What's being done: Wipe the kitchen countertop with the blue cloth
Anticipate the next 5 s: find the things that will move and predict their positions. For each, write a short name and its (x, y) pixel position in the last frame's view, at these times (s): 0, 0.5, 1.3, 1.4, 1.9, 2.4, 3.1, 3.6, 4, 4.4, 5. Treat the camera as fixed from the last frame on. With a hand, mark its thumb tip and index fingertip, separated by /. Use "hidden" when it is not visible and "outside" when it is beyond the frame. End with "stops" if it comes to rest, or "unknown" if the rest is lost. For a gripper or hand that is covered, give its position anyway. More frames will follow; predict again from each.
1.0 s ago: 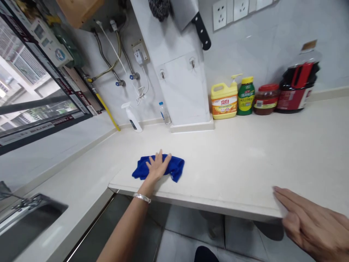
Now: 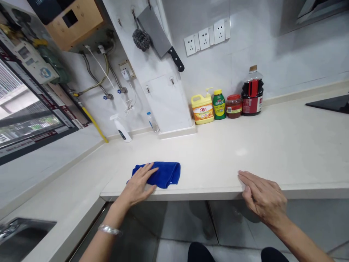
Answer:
blue cloth: (157, 175) (163, 170) (174, 167) (175, 167) (177, 167) (166, 166) (195, 167) (199, 168) (199, 170) (235, 158) (287, 136)
left hand: (154, 184)/(157, 169) (178, 161)/(178, 155) (162, 182)/(160, 173) (161, 183)/(161, 176) (158, 164)/(157, 167) (147, 149)/(143, 158) (170, 139)/(168, 141) (180, 169)/(177, 173) (160, 163)/(160, 159) (158, 164)/(158, 161) (161, 168)/(159, 160)
right hand: (247, 186)/(238, 176) (248, 186)/(238, 175) (247, 184)/(239, 174) (247, 185)/(239, 175) (207, 175)/(202, 161) (196, 150)/(191, 150) (211, 135)/(205, 135) (229, 154)/(220, 157) (186, 176)/(180, 164) (218, 162)/(212, 152) (259, 130)/(264, 128)

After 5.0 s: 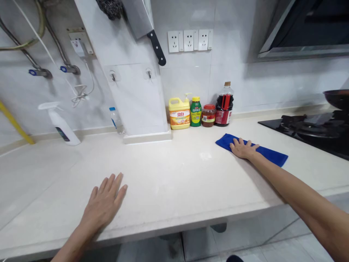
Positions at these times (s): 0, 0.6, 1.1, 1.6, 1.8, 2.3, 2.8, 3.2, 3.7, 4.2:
blue cloth: (251, 150) (171, 160) (197, 169) (178, 155) (161, 152) (110, 167) (114, 190) (150, 203) (188, 197) (175, 180)
right hand: (231, 143)/(233, 140) (155, 161)/(158, 152) (181, 174)/(176, 163) (163, 155)/(166, 147) (145, 154)/(150, 147) (90, 171)/(99, 161) (95, 205)/(90, 193) (140, 223)/(124, 210) (191, 193)/(188, 174) (168, 179)/(165, 162)

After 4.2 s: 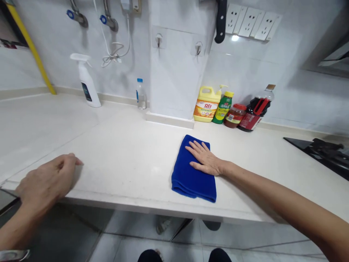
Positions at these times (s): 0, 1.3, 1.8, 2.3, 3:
blue cloth: (194, 168) (204, 187) (269, 192) (315, 197) (336, 197)
right hand: (188, 165)/(185, 148) (193, 222)/(185, 183) (269, 225)/(251, 191) (315, 227)/(295, 186) (327, 187)/(310, 170)

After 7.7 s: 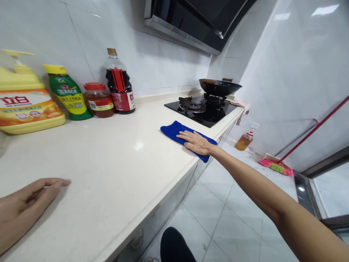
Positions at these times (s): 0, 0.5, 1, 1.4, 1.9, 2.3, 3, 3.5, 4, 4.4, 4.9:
blue cloth: (189, 140) (194, 126) (192, 135) (166, 144) (106, 165) (91, 206) (174, 155) (187, 129) (183, 124) (172, 123) (146, 132)
right hand: (183, 144)/(176, 137) (189, 128)/(184, 124) (181, 139)/(180, 130) (148, 148)/(153, 137) (68, 188)/(84, 161) (37, 258)/(50, 211) (167, 162)/(159, 152) (179, 130)/(177, 125) (173, 124)/(174, 119) (160, 123)/(165, 119) (128, 136)/(133, 127)

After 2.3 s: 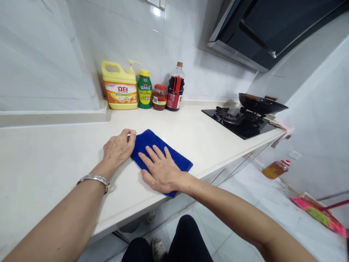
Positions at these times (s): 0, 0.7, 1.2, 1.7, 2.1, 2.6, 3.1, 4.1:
blue cloth: (160, 160) (212, 149) (222, 133) (218, 128) (208, 125) (187, 126) (172, 139) (165, 161)
left hand: (134, 132)/(133, 135) (140, 138)/(136, 142) (139, 139)/(136, 143) (138, 138)/(135, 143) (139, 139)/(137, 144) (139, 139)/(138, 143) (140, 138)/(138, 141) (135, 130)/(137, 132)
right hand: (139, 173)/(139, 154) (206, 153)/(198, 144) (214, 133)/(212, 128) (209, 126)/(210, 123) (198, 123)/(202, 120) (175, 126)/(178, 120) (156, 142)/(159, 131) (148, 158)/(150, 143)

